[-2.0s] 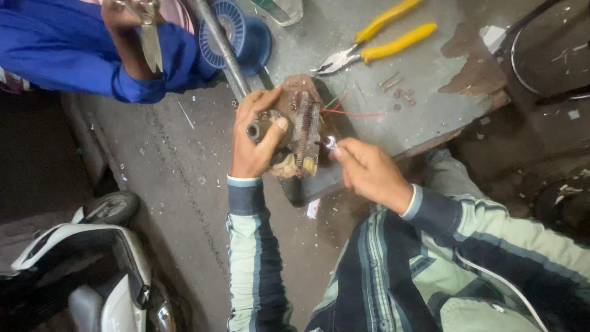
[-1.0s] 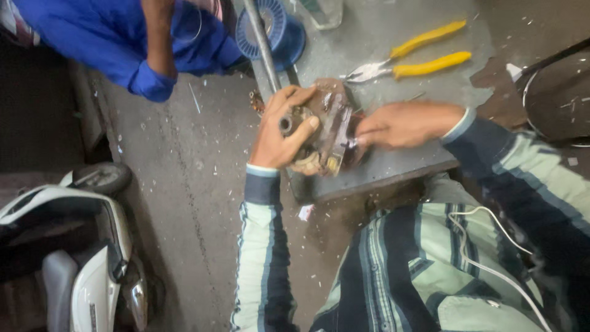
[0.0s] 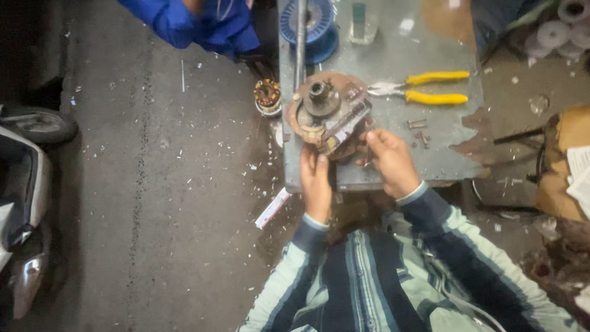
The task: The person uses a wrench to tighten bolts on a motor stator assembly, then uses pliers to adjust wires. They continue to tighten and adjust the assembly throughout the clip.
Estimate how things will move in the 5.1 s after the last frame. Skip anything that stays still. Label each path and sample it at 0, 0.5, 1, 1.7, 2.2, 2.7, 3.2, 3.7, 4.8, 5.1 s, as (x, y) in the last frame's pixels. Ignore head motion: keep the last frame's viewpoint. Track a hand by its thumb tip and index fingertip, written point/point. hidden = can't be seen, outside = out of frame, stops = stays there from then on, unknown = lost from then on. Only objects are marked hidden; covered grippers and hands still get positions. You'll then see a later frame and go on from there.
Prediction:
rusty metal assembly with shaft and spring: (329, 115) (340, 119) (327, 118) (331, 114) (338, 111) (327, 113) (339, 108) (329, 112) (325, 114) (335, 100)
small silver open-ended wrench: hidden hidden (353, 175) (328, 178) (330, 178) (344, 173) (325, 174) (322, 157) (369, 171) (321, 168)
left hand: (321, 156)/(307, 144) (312, 160)/(301, 149) (310, 167)/(345, 154) (316, 163)/(347, 158) (322, 164)/(350, 160) (311, 161)/(352, 158) (352, 183)/(358, 173) (323, 161)/(340, 158) (308, 159)/(332, 156) (350, 188)/(349, 179)
right hand: (372, 136)/(363, 139) (373, 160)/(364, 162) (356, 182)/(349, 182) (326, 170)/(323, 169) (326, 164)/(321, 165) (343, 177)/(336, 182) (324, 163)/(319, 165) (321, 155)/(313, 166) (371, 175)/(366, 182) (318, 161)/(312, 162)

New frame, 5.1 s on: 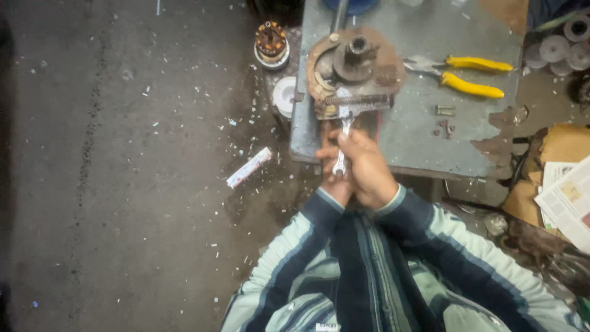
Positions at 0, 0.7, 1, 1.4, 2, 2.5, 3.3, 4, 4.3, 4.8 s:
rusty metal assembly with shaft and spring: (353, 74) (347, 86) (348, 84) (346, 78) (354, 81) (354, 84) (350, 81) (358, 79) (357, 79) (347, 86)
small silver open-ended wrench: (343, 146) (376, 144) hidden hidden hidden hidden (357, 126) (334, 144) (332, 140) (363, 141)
left hand: (351, 170)/(352, 160) (319, 132)/(344, 128) (324, 130)/(343, 132) (326, 122)/(348, 113) (331, 125)/(363, 116) (333, 127)/(366, 118) (311, 125)/(353, 120) (334, 151)/(342, 147) (337, 148)/(340, 141) (323, 125)/(346, 125)
right hand: (344, 138)/(333, 137) (362, 140)/(352, 140) (344, 144)/(348, 138) (360, 122)/(365, 120) (367, 122)/(375, 117) (365, 124)/(375, 126) (362, 135)/(368, 131) (340, 135)/(336, 137) (338, 133)/(336, 135) (361, 136)/(352, 142)

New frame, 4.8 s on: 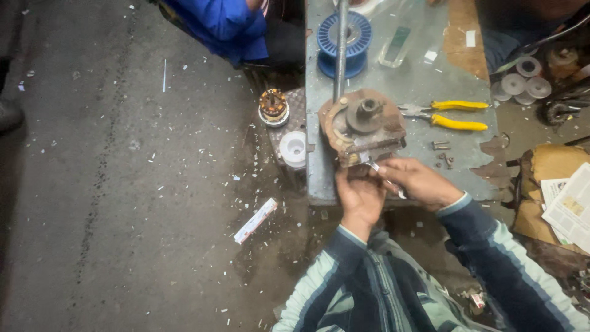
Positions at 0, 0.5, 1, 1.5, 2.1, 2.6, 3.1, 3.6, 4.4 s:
rusty metal assembly with shaft and spring: (362, 127) (357, 126) (354, 125) (350, 126) (352, 122) (356, 123) (354, 118) (360, 114) (353, 118)
small silver open-ended wrench: (383, 175) (371, 197) (347, 179) (409, 187) (344, 176) hidden hidden hidden hidden
left hand: (343, 163)/(364, 162) (346, 170)/(365, 169) (346, 188)/(359, 181) (333, 166)/(353, 160) (349, 187)/(357, 180) (336, 161)/(363, 155) (337, 158)/(354, 149) (340, 155)/(364, 147) (336, 158)/(358, 152)
right hand: (380, 171)/(372, 177) (371, 187)/(361, 185) (353, 170)/(348, 170) (395, 180)/(382, 179) (345, 167)/(339, 172) (371, 171)/(379, 161) (375, 152)/(386, 156) (373, 148)/(390, 155) (365, 150)/(387, 157)

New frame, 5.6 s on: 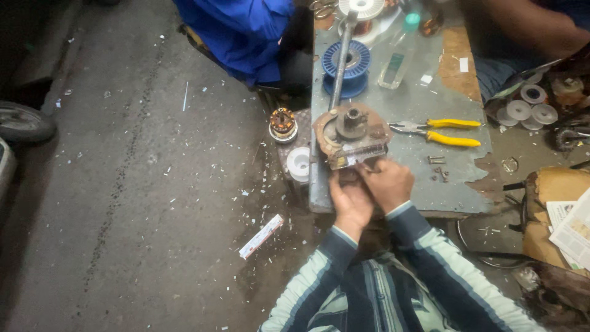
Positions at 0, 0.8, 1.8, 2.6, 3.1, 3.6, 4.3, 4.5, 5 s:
left hand: (334, 173)/(355, 166) (336, 171)/(360, 163) (330, 173)/(354, 164) (330, 173)/(353, 164) (336, 177)/(348, 165) (328, 188)/(358, 185) (322, 173)/(322, 170) (324, 166)/(326, 159) (326, 172)/(330, 161)
right hand: (355, 165)/(375, 173) (357, 165)/(369, 169) (362, 169)/(368, 165) (360, 168)/(363, 163) (362, 166)/(365, 162) (370, 174)/(371, 173) (359, 180)/(363, 180) (357, 180)/(361, 179) (360, 176)/(363, 178)

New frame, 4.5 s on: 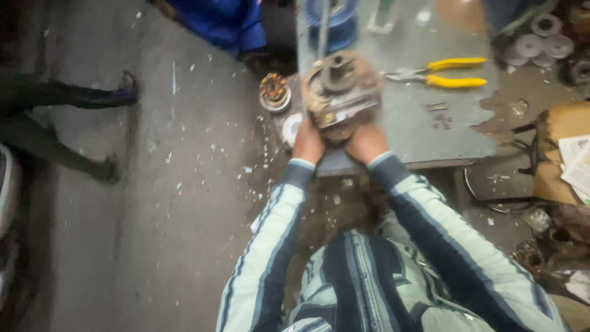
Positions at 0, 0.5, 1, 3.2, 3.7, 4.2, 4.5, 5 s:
rusty metal assembly with shaft and spring: (341, 94) (334, 95) (394, 6) (394, 6) (394, 6) (394, 6) (397, 9) (385, 14)
yellow-handled pliers: (431, 74) (431, 74) (431, 74) (431, 74) (431, 74) (431, 74) (448, 20) (438, 81)
left hand: (315, 128)/(316, 121) (317, 134)/(321, 122) (298, 144)/(293, 141) (328, 234)/(325, 237) (277, 186)/(273, 189) (316, 90)/(304, 78) (376, 32)/outside (379, 17)/outside
right hand: (352, 140)/(356, 137) (354, 135)/(357, 137) (431, 146)/(429, 135) (346, 104)/(354, 101) (373, 96)/(379, 95) (453, 38)/(458, 14) (446, 43)/(448, 29) (431, 106)/(430, 92)

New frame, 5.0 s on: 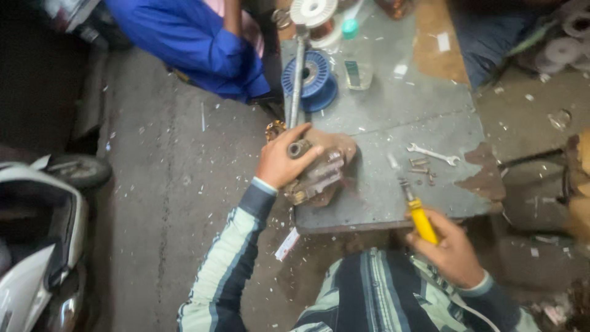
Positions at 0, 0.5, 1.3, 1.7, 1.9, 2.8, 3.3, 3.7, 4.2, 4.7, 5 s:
rusty metal assembly with shaft and spring: (315, 164) (335, 172) (338, 169) (341, 166) (341, 161) (340, 161) (341, 161) (340, 151) (342, 174) stops
yellow-handled pliers: (415, 208) (415, 231) (394, 238) (399, 219) (447, 259) (403, 217) (442, 234) (405, 216) (439, 146) (404, 139) (404, 139)
long grey metal rod: (298, 77) (298, 77) (298, 77) (298, 77) (298, 77) (298, 77) (298, 77) (298, 77) (298, 77) (289, 75) (260, 52)
left hand: (321, 150)/(307, 124) (347, 178)/(334, 124) (351, 153)/(334, 127) (346, 148)/(339, 138) (339, 137)/(333, 131) (337, 132)/(330, 126) (332, 129)/(326, 123) (328, 124)/(322, 119) (340, 157)/(329, 147) (296, 103)/(289, 105) (279, 129)/(286, 130)
right hand: (411, 239)/(410, 217) (400, 264)/(404, 239) (396, 283)/(403, 261) (399, 260)/(404, 246) (410, 256)/(414, 246) (413, 254)/(414, 240) (443, 263)/(451, 248) (413, 256)/(412, 241) (445, 178)/(454, 156) (442, 181)/(447, 166) (461, 204)/(464, 183)

